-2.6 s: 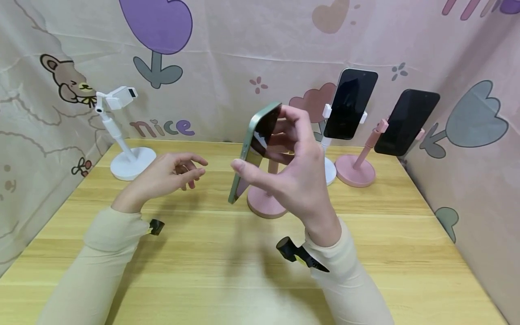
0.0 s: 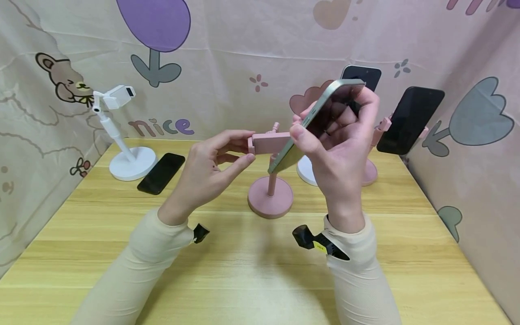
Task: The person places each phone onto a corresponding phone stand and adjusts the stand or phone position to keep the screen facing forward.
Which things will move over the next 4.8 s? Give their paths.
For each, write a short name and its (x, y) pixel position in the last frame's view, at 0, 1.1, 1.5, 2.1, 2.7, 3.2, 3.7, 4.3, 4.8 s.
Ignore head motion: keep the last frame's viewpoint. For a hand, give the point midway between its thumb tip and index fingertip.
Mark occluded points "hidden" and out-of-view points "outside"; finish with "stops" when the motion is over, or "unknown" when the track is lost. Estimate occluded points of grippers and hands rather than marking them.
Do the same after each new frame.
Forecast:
green-edged smartphone: (315, 122) (317, 100) (313, 96) (300, 99) (286, 100) (285, 99) (282, 105) (280, 108) (283, 111)
right hand: (314, 107) (311, 87) (306, 83) (289, 84) (274, 81) (271, 79) (267, 85) (262, 92) (265, 94)

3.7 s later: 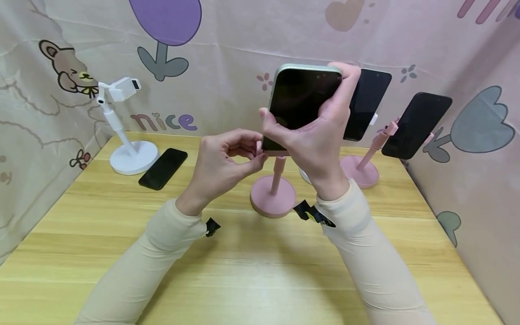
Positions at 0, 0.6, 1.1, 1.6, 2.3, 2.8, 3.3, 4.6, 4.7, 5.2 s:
green-edged smartphone: (299, 104) (297, 107) (299, 110) (295, 115) (292, 120) (290, 133) (289, 140) stops
right hand: (286, 84) (280, 90) (282, 93) (279, 103) (292, 105) (289, 119) (287, 130) (288, 145) (287, 149) (282, 164)

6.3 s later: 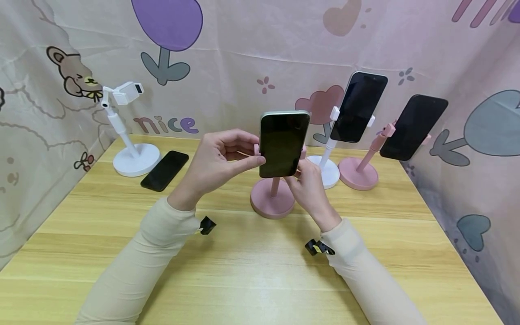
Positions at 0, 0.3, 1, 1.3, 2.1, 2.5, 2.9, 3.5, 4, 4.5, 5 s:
green-edged smartphone: (284, 143) (284, 141) (276, 120) (274, 111) stops
pink phone stand: (275, 181) (275, 180) (273, 160) (273, 152) (274, 146) stops
left hand: (255, 154) (256, 154) (248, 139) (248, 141) (251, 147) (253, 149) (254, 151) (235, 147) (196, 140) (154, 137) (117, 134)
right hand: (276, 168) (277, 165) (272, 146) (270, 136) (271, 131) (270, 130) (270, 131) (274, 137) (261, 146) (243, 154) (220, 158)

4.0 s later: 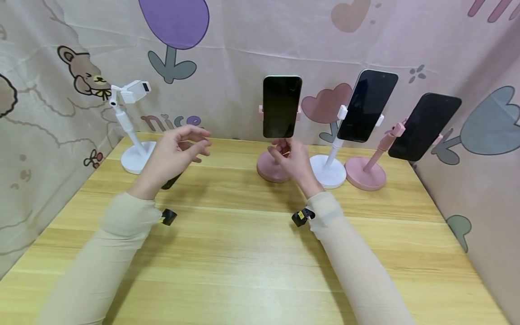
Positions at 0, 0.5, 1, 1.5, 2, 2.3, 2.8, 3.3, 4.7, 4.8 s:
white phone stand: (130, 129) (130, 129) (130, 129) (130, 129) (130, 129) (130, 129) (136, 131) (132, 135) (145, 156) (150, 159)
left hand: (202, 139) (161, 135) (125, 133) (103, 123) (113, 121) (120, 120) (119, 122) (116, 126) (129, 145) (133, 147)
right hand: (266, 145) (248, 153) (226, 157) (204, 163) (201, 165) (199, 164) (196, 166) (193, 166) (192, 176) (192, 177)

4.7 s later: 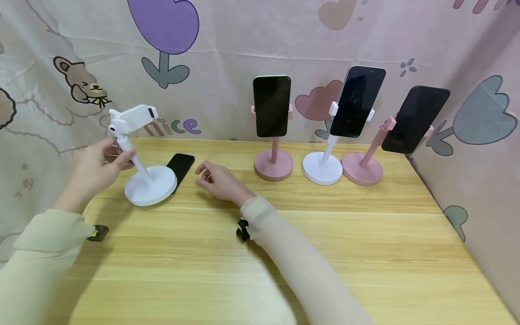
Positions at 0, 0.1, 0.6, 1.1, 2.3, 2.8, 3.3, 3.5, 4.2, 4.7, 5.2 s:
white phone stand: (136, 159) (140, 162) (169, 168) (192, 175) (200, 176) (212, 177) (231, 179) (238, 180) (258, 182) (263, 181) (263, 181)
left hand: (126, 150) (130, 151) (160, 157) (183, 164) (177, 158) (176, 158) (187, 159) (191, 161) (203, 168) stops
right hand: (189, 178) (189, 178) (193, 185) (199, 183) (186, 172) (199, 174) (217, 176) (225, 177) (248, 172) (252, 175) (253, 174)

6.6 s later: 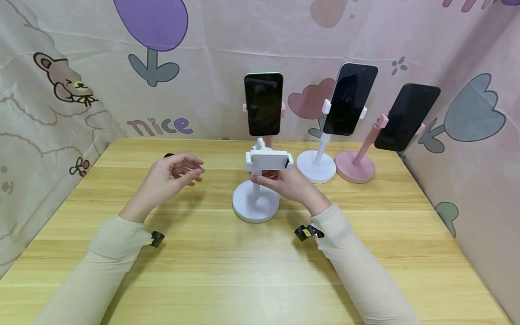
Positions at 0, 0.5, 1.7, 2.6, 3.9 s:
black smartphone: (168, 156) (168, 156) (168, 156) (168, 156) (168, 175)
left hand: (196, 169) (196, 171) (194, 169) (156, 165) (151, 175)
right hand: (247, 172) (249, 173) (252, 175) (225, 226) (185, 189)

